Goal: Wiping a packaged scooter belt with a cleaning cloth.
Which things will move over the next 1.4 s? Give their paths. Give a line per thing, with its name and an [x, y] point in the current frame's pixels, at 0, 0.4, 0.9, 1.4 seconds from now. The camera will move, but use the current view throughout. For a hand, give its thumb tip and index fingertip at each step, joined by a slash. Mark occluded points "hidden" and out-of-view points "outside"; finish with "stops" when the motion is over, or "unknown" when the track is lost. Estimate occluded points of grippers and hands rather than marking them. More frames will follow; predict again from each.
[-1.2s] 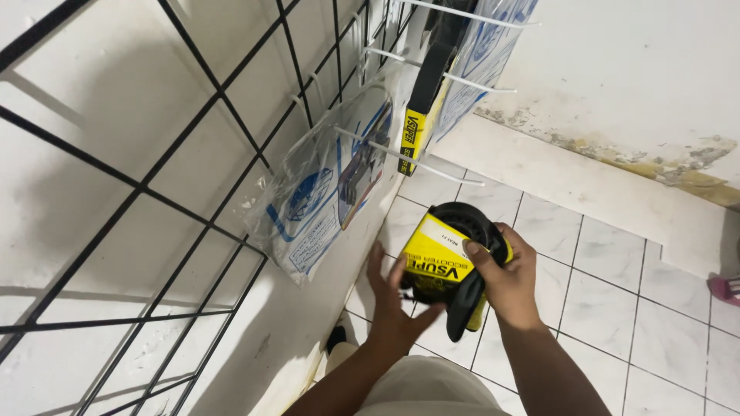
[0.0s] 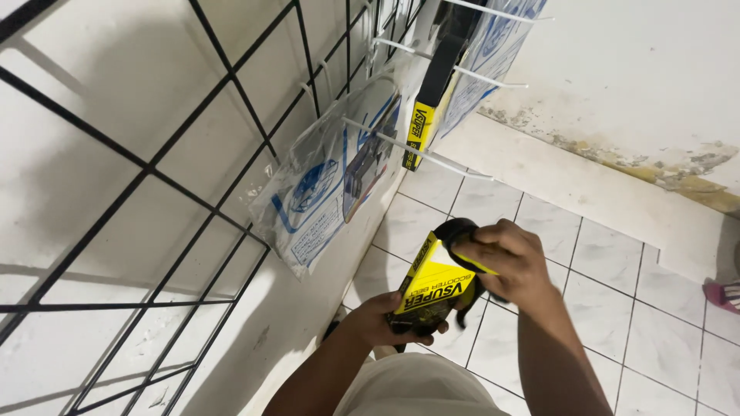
yellow and dark gray cleaning cloth: [474, 268] [483, 261] [486, 272] [483, 244]
left hand: [397, 296]/[441, 296] [401, 303]/[447, 291] [395, 293]/[439, 278] [398, 301]/[445, 283]
right hand: [469, 249]/[457, 247] [487, 252]/[463, 242] [470, 250]/[457, 227] [477, 255]/[476, 245]

